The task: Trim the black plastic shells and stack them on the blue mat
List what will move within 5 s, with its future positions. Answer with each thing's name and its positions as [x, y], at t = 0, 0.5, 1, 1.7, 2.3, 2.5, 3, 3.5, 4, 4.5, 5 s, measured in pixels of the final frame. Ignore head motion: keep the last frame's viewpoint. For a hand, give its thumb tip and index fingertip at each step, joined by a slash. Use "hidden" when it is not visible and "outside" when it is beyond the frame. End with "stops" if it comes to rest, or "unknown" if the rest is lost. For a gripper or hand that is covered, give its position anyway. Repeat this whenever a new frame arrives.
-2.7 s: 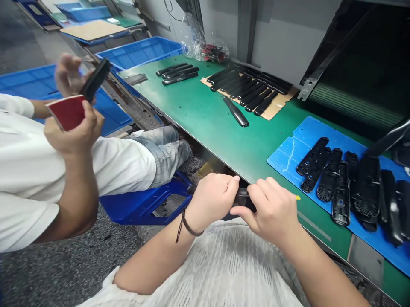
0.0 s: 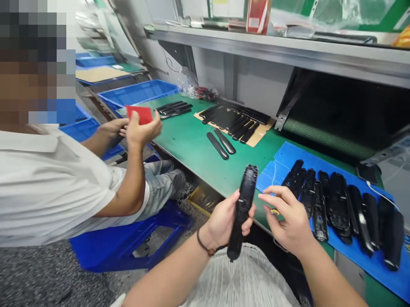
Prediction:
black plastic shell: [242, 211] [232, 221] [184, 195] [195, 197] [203, 204] [192, 196] [193, 201] [191, 202] [201, 203] [219, 223] [221, 218]
yellow utility knife: [274, 211] [260, 216] [216, 226] [225, 232] [225, 226] [222, 245] [218, 249] [228, 242] [234, 202] [280, 187] [271, 197]
left hand: [242, 191]/[254, 210] [229, 204]/[238, 214] [170, 197]/[186, 194] [184, 193]/[196, 190] [194, 193]/[204, 192] [180, 184]/[189, 186] [183, 183]/[191, 189] [181, 187]/[191, 192] [195, 192]/[202, 193] [216, 209]/[226, 212] [217, 201]/[229, 205]
right hand: [266, 209]/[255, 202] [249, 205]/[247, 210] [201, 218]/[197, 215] [212, 224]/[206, 225] [215, 219]/[211, 224] [209, 238]/[206, 231] [206, 246]/[199, 254] [217, 232]/[212, 235] [231, 205]/[228, 204] [220, 208]/[243, 196] [214, 216]/[237, 209]

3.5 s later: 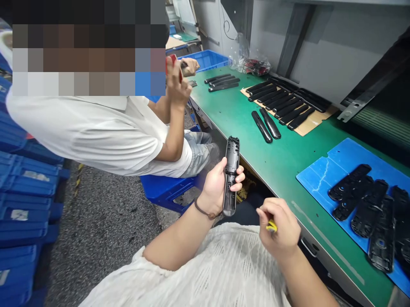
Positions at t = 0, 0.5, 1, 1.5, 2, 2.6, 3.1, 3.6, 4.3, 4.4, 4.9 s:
black plastic shell: [231, 176] [242, 178] [261, 204] [263, 200] [262, 192] [261, 190] [255, 181] [240, 177] [230, 173] [235, 175] [248, 209]
yellow utility knife: [271, 226] [280, 189] [365, 191] [342, 199] [319, 204] [314, 208] [297, 215] [291, 216] [250, 202] [249, 203] [265, 219]
left hand: [228, 159]/[238, 166] [245, 167]/[249, 170] [265, 190]/[271, 196] [266, 183]/[275, 190] [266, 173]/[274, 183] [265, 170]/[271, 180] [258, 161]/[263, 169] [237, 158]/[246, 163] [225, 158]/[234, 161] [230, 158]/[236, 162] [253, 195]/[246, 209]
right hand: [259, 212]/[255, 213] [277, 191]/[273, 189] [276, 191]/[298, 186] [267, 197]/[286, 197] [251, 211]/[269, 202] [253, 209]/[267, 208] [236, 232]/[257, 221] [238, 214]/[254, 218] [239, 209]/[245, 187] [239, 207]/[241, 202] [260, 221]/[254, 215]

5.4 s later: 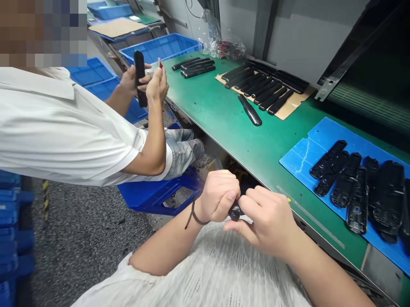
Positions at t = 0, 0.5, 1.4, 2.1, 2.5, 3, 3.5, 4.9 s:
black plastic shell: [234, 209] [236, 198] [232, 220] [235, 208] [234, 199] [230, 191] [220, 179] [240, 118]
yellow utility knife: [288, 200] [294, 202] [313, 188] [293, 199] [287, 204] [278, 206] [273, 211] hidden
left hand: [241, 194]/[234, 207] [234, 179]/[236, 199] [240, 182]/[241, 207] [239, 165]/[239, 189] [231, 155]/[239, 180] [224, 147]/[232, 172] [208, 133]/[219, 155] [242, 93]/[241, 95]
right hand: [224, 225]/[246, 216] [230, 210]/[248, 207] [241, 199]/[262, 198] [231, 214]/[250, 206] [229, 219]/[247, 214] [223, 224]/[241, 219] [217, 228]/[236, 226] [382, 150]/[379, 148]

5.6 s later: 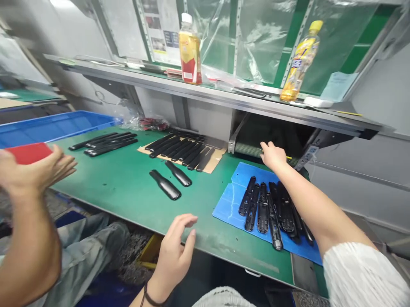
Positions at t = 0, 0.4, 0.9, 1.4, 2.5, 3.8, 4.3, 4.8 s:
black plastic shell: hidden hidden [209, 260] outside [121, 257] [168, 228] [168, 211] [173, 207]
yellow utility knife: [287, 157] [287, 151] [245, 206] outside [176, 236] [221, 181] [217, 195] [219, 196]
left hand: [193, 229]/[198, 221] [175, 249]/[180, 240] [207, 232]/[231, 229] outside/[143, 300] [126, 233]/[142, 228] [168, 202]/[188, 198] [165, 188]/[178, 203] [170, 183]/[182, 196]
right hand: [263, 155]/[265, 148] [261, 150]/[264, 144] [229, 209]/[224, 202] outside [178, 235]/[167, 237] [170, 207]/[195, 204] [160, 232]/[188, 220] [165, 231]/[191, 223]

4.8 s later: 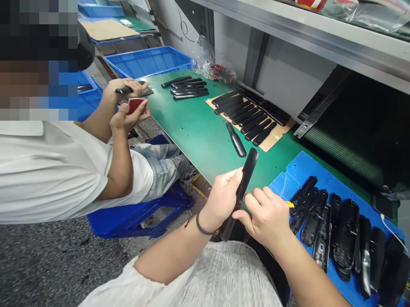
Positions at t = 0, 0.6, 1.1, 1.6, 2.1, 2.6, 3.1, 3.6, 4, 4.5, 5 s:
black plastic shell: [240, 193] [231, 177] [208, 170] [224, 216] [226, 223] [230, 218] [236, 235] [235, 235] [236, 234] [237, 215] [237, 207]
yellow utility knife: [289, 205] [276, 215] [231, 214] [244, 232] [281, 217] [295, 222] [305, 215] [315, 206] [313, 213] [290, 215] [284, 218]
left hand: [243, 168]/[248, 183] [230, 152]/[239, 160] [201, 149]/[214, 147] [221, 208]/[225, 205] [231, 211]/[222, 221] [230, 201]/[228, 215] [244, 211]/[248, 225] [241, 205]/[236, 227] [244, 200]/[241, 222] [242, 181]/[239, 203] [237, 170]/[241, 191]
right hand: [232, 214]/[247, 210] [220, 224]/[239, 225] [222, 216]/[224, 195] [224, 233]/[229, 231] [218, 253]/[240, 236] [229, 240]/[247, 228] [255, 213]/[254, 219] [247, 217]/[265, 214] [249, 212]/[263, 213] [233, 228]/[249, 221] [231, 230]/[246, 227]

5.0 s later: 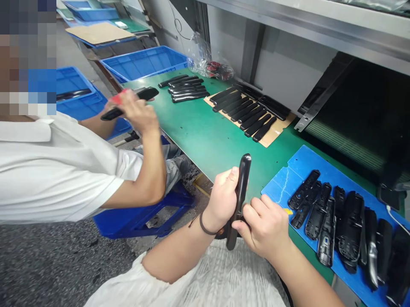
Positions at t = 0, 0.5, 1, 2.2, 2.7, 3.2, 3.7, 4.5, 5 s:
black plastic shell: [238, 201] [224, 183] [203, 174] [227, 205] [234, 211] [240, 211] [245, 206] [239, 228] [222, 171]
yellow utility knife: [287, 211] [275, 216] [234, 219] [250, 226] [294, 217] [305, 221] [309, 214] [334, 199] [343, 194]
left hand: [237, 164]/[242, 186] [214, 142]/[228, 162] [186, 142]/[200, 153] [232, 193]/[227, 204] [237, 196]/[230, 207] [241, 188]/[232, 209] [247, 185]/[235, 208] [260, 199]/[254, 219] [236, 162]/[227, 155]
right hand: [233, 224]/[248, 221] [216, 235]/[238, 228] [228, 216]/[228, 212] [254, 225]/[244, 225] [233, 233]/[251, 229] [237, 227]/[255, 223] [244, 225]/[260, 215] [267, 208]/[269, 212] [336, 194]/[343, 181]

